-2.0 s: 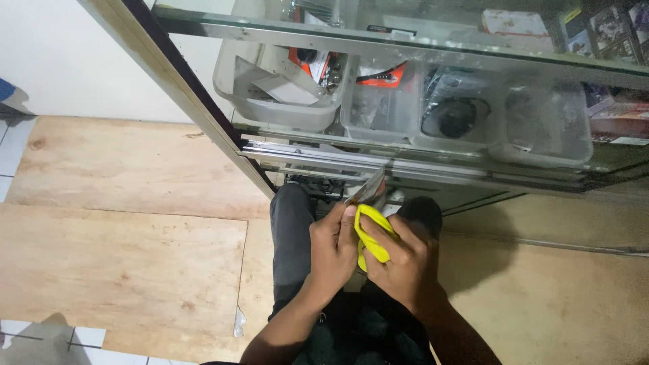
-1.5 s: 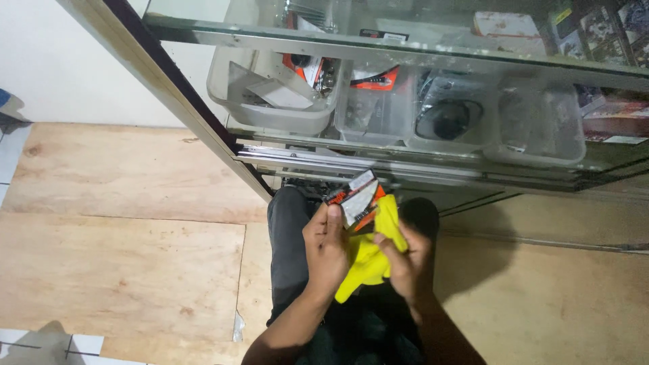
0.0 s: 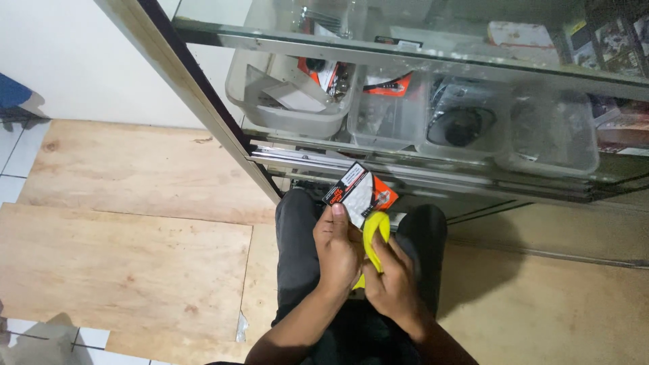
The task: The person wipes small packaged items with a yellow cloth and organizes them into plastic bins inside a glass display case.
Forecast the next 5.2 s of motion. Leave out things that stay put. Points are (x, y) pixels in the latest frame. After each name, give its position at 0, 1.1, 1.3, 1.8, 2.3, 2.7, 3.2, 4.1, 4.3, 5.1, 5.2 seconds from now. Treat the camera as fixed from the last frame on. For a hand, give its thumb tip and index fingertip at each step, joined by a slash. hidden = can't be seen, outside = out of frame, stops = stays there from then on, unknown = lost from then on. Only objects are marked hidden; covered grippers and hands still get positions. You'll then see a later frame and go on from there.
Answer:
yellow cloth: (374, 241) (396, 217) (384, 225) (393, 242) (394, 251) (393, 251) (385, 251) (387, 262) (387, 264) (385, 272) (384, 271)
orange, black and white parts packet: (360, 196) (365, 201) (363, 199) (373, 209) (379, 210) (369, 206) (382, 212) (396, 31) (394, 34) (389, 46) (390, 45)
left hand: (337, 208)/(354, 211) (348, 212)/(362, 224) (347, 211)/(361, 219) (349, 215)/(366, 208) (378, 222)/(349, 173) (407, 233)/(354, 176) (360, 210)/(368, 199) (406, 33)/(414, 15) (395, 23)/(412, 13) (383, 35)/(395, 25) (383, 37)/(395, 29)
right hand: (367, 262)/(366, 236) (393, 232)/(393, 210) (385, 240)/(384, 217) (402, 226)/(402, 208) (405, 233)/(403, 227) (396, 236)/(389, 237) (406, 234)/(401, 226) (400, 240)/(393, 231) (404, 243)/(398, 236) (398, 251)/(392, 239) (397, 251)/(391, 239)

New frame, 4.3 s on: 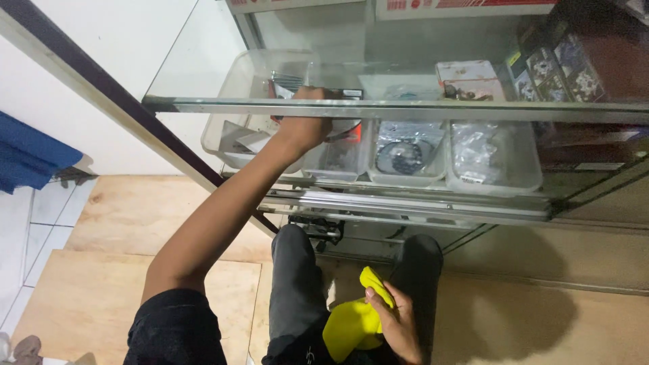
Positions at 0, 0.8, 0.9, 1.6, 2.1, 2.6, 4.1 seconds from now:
yellow cloth: (357, 316) (356, 325) (355, 324) (359, 329) (359, 330) (355, 330) (349, 330)
orange, black and white parts packet: (340, 115) (339, 123) (338, 123) (334, 142) stops
left hand: (327, 113)/(339, 104) (319, 122)/(328, 114) (318, 124)/(326, 118) (257, 88)/(273, 76) (265, 91)/(270, 100) (254, 122)/(257, 114) (330, 310)/(332, 311)

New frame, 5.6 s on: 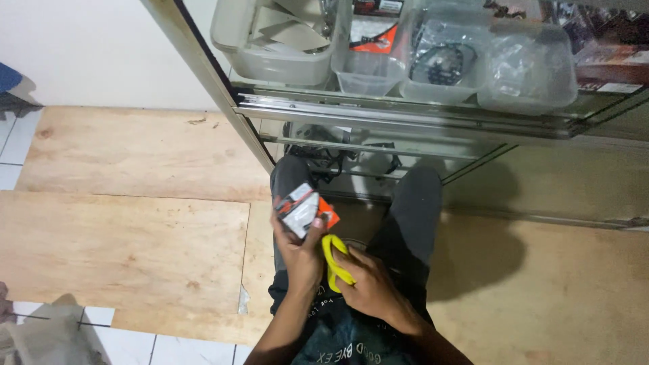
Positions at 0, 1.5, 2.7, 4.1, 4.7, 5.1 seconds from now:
yellow cloth: (337, 262) (381, 220) (389, 205) (390, 199) (389, 200) (386, 203)
orange, black and white parts packet: (306, 211) (341, 184) (339, 189) (339, 195) stops
left hand: (322, 223)/(282, 196) (347, 203)/(329, 144) (347, 206)/(333, 152) (347, 218)/(334, 155) stops
right hand: (340, 279)/(330, 252) (388, 237)/(372, 214) (394, 221)/(380, 192) (396, 218)/(388, 185) (390, 217)/(383, 188) (387, 224)/(372, 193)

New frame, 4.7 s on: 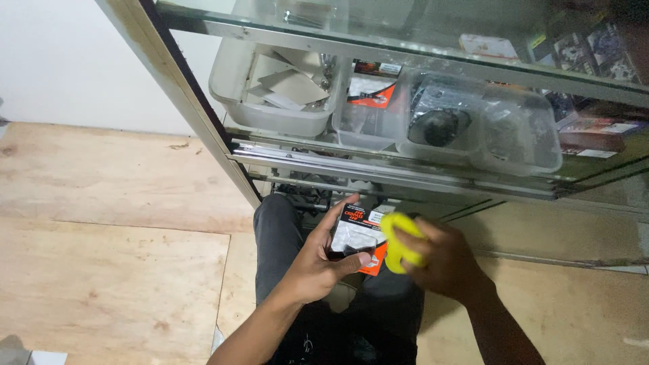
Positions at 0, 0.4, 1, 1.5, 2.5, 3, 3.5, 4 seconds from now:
yellow cloth: (401, 241) (399, 245) (404, 233) (402, 252) (397, 262) (379, 266) (365, 268) (369, 262)
orange, black and white parts packet: (359, 238) (358, 239) (363, 245) (357, 239) (368, 227) (335, 227) (345, 226) (346, 223)
left hand: (368, 262)/(360, 198) (368, 264)/(361, 198) (369, 270)/(368, 203) (366, 264)/(361, 217) (361, 240)/(361, 222) (329, 219)/(344, 193) (337, 220)/(358, 199) (341, 216)/(359, 195)
right hand: (401, 260)/(395, 228) (397, 266)/(385, 233) (409, 254)/(389, 224) (405, 276)/(389, 239) (396, 243)/(403, 229) (379, 276)/(372, 245) (371, 283)/(349, 259) (378, 278)/(352, 255)

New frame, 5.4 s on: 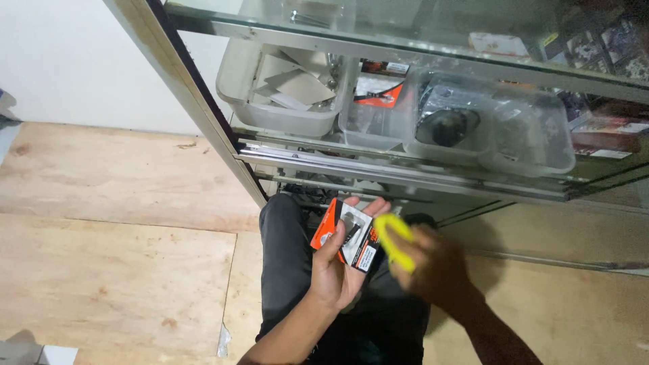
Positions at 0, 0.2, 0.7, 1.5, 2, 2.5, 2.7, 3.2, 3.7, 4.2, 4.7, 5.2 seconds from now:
yellow cloth: (394, 240) (371, 284) (398, 241) (395, 268) (369, 273) (360, 271) (358, 273) (392, 240) (373, 275) (377, 270) (394, 252) (391, 287)
orange, black and white parts packet: (347, 234) (344, 231) (344, 233) (367, 234) (354, 219) (349, 218) (348, 220) (344, 226) (348, 229) (350, 228) (348, 233) (353, 240)
left hand: (342, 227)/(357, 200) (340, 224)/(353, 196) (340, 227)/(354, 199) (358, 221)/(380, 204) (330, 224)/(334, 176) (300, 206)/(344, 179) (299, 206)/(343, 181) (296, 210)/(342, 183) (299, 213)/(341, 184) (302, 212)/(345, 185) (305, 205)/(352, 187) (330, 197)/(380, 203)
right hand: (396, 264)/(386, 231) (373, 302)/(355, 275) (399, 259)/(391, 228) (401, 253)/(396, 229) (373, 258)/(368, 239) (365, 287)/(346, 259) (364, 292)/(348, 269) (393, 257)/(382, 228) (371, 289)/(359, 264) (378, 286)/(363, 264) (398, 267)/(394, 236) (399, 280)/(392, 254)

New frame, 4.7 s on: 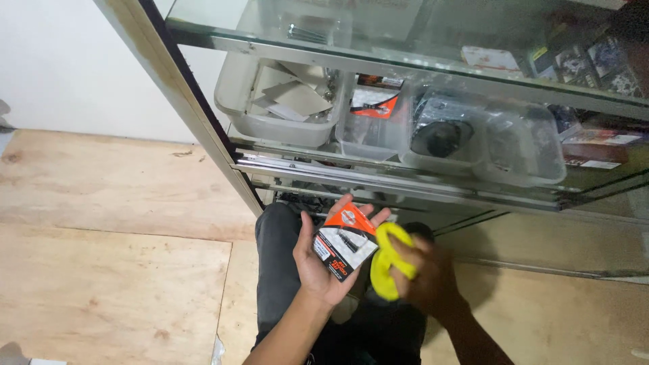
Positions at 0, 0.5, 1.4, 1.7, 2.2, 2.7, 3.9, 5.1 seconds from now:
yellow cloth: (390, 260) (388, 295) (374, 269) (354, 275) (370, 283) (389, 255) (375, 292) (415, 261)
orange, black and white parts packet: (345, 241) (350, 248) (342, 237) (346, 233) (343, 235) (344, 238) (345, 240) (373, 256)
left hand: (302, 213)/(348, 196) (326, 205)/(376, 211) (304, 226)/(342, 204) (304, 229)/(348, 206) (295, 226)/(343, 207) (297, 226)/(346, 208) (301, 226)/(350, 211) (329, 233)/(364, 234)
right hand: (395, 275)/(391, 243) (395, 288)/(389, 262) (373, 283)/(353, 261) (360, 294)/(340, 262) (379, 301)/(357, 277) (393, 278)/(378, 243) (382, 303)/(364, 265) (412, 263)/(412, 234)

